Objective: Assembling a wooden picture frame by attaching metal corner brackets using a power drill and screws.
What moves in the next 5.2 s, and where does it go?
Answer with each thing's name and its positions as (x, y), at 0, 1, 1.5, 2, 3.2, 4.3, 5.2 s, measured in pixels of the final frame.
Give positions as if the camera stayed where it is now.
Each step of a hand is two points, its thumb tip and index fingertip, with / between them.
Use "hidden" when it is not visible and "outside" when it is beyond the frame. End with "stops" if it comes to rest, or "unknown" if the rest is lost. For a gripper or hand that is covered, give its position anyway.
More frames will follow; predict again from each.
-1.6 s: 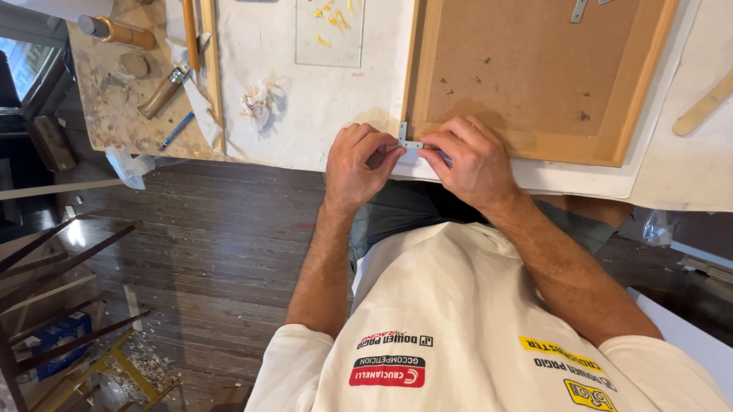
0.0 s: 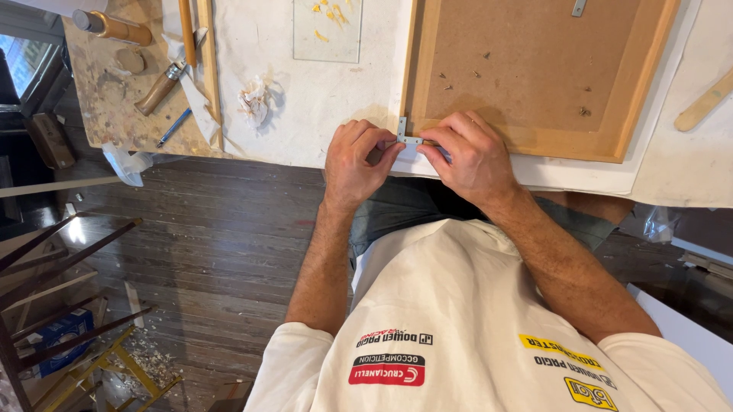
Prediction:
orange and black cordless drill: hidden hidden hidden hidden (619, 79) (600, 163) (609, 187)
small screw: hidden hidden hidden hidden hidden (492, 115) (486, 134)
left hand: (402, 143)/(393, 141) (336, 126)/(344, 128) (343, 121)/(349, 125) (350, 119)/(359, 122) (360, 118)/(365, 121) (515, 117)/(511, 107) (482, 135)/(485, 134)

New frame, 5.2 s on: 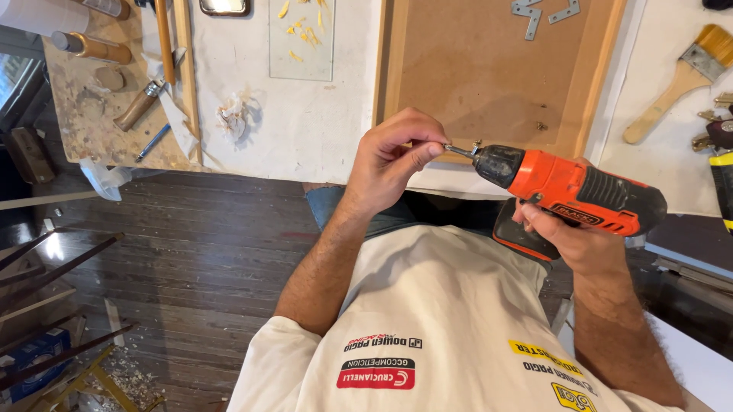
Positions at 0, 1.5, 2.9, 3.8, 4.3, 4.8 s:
orange and black cordless drill: (564, 195) (505, 179) (431, 177) (434, 175) stops
small screw: (444, 147) (415, 147) hidden hidden hidden hidden
left hand: (441, 147)/(445, 146) (382, 170)/(368, 139) (376, 185)/(375, 139) stops
right hand: (528, 204)/(528, 196) (480, 196)/(485, 189) (426, 196)/(430, 164) (428, 195)/(433, 166) (430, 195)/(434, 166) (431, 195)/(440, 169)

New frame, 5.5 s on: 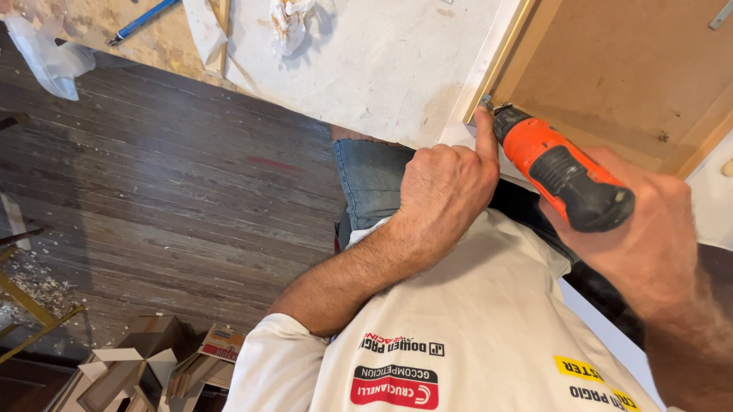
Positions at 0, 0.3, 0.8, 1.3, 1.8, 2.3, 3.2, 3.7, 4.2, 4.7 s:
orange and black cordless drill: (561, 169) (553, 177) (552, 179) (553, 180) (553, 180) (555, 173) (573, 135) (552, 180) stops
right hand: (559, 198)/(565, 158) (546, 204)/(565, 172) (542, 204)/(561, 167) (544, 202)/(560, 168) (545, 202)/(559, 167) (545, 202)/(564, 168) (569, 161)/(570, 122) (539, 205)/(554, 169) stops

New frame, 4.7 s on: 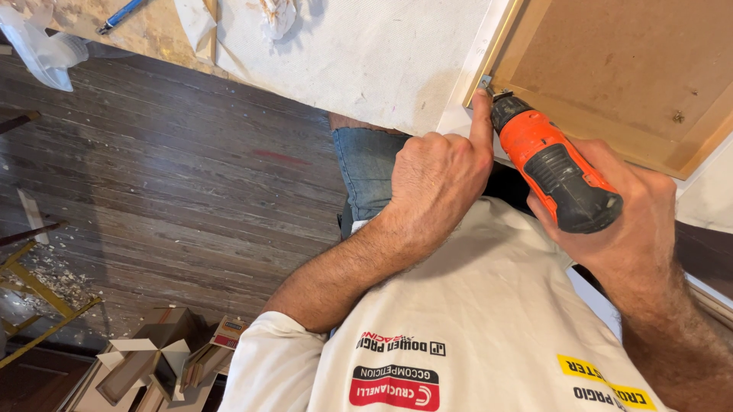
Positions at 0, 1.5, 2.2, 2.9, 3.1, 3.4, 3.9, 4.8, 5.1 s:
orange and black cordless drill: (554, 164) (628, 178) (626, 187) (640, 212) (643, 223) (621, 225) (624, 192) (578, 151) (577, 149)
small screw: hidden (520, 101) (526, 113) (541, 137) (546, 145) (520, 154) (512, 123) (481, 81) (480, 80)
left hand: (453, 152)/(479, 93) (447, 113)/(463, 115) (450, 107)/(473, 104) (538, 130)/(540, 127) (543, 135)/(547, 135) (503, 136)/(516, 150) (463, 138)/(462, 109) (448, 125)/(475, 83) (444, 129)/(474, 85)
right hand: (541, 195)/(561, 151) (585, 186)/(586, 200) (586, 196)/(587, 210) (596, 219)/(591, 228) (597, 227)/(593, 235) (576, 241)/(594, 225) (586, 204)/(599, 202) (549, 173)/(572, 147) (548, 171)/(572, 151)

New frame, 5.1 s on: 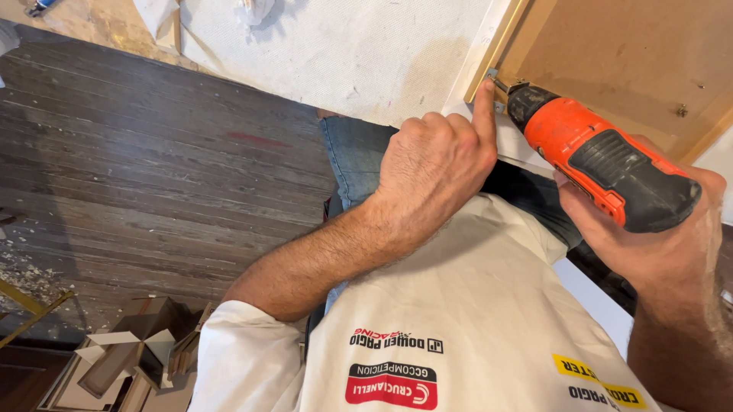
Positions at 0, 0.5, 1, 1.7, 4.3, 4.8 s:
right hand: (565, 179)/(591, 158) (565, 177)/(590, 144) stops

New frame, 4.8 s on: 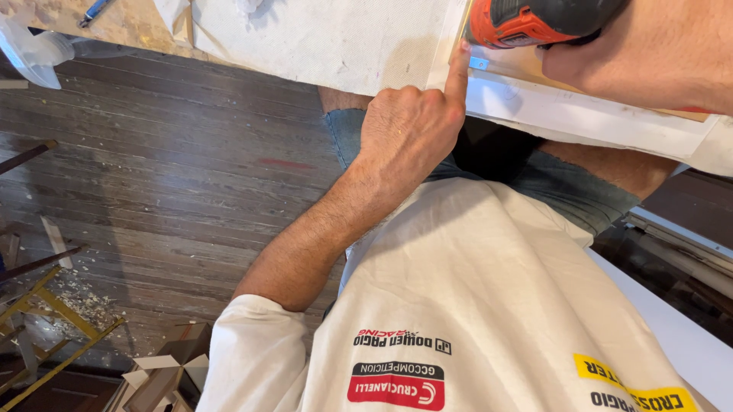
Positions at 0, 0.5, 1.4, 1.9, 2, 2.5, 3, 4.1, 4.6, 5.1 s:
orange and black cordless drill: hidden (532, 22) (650, 140) (653, 132) (655, 129) (663, 139) (684, 156) (578, 58) hidden hidden
small screw: hidden hidden (607, 75) (612, 55) (594, 34) (571, 59) (583, 75) hidden hidden hidden
left hand: (427, 109)/(460, 46) (420, 101)/(458, 36) (595, 78)/(597, 75) (599, 48)/(594, 59) (583, 35)/(589, 35) (567, 61)/(548, 44) (577, 76)/(558, 59) (464, 77)/(480, 53) (465, 77)/(482, 53) (461, 78)/(478, 61)

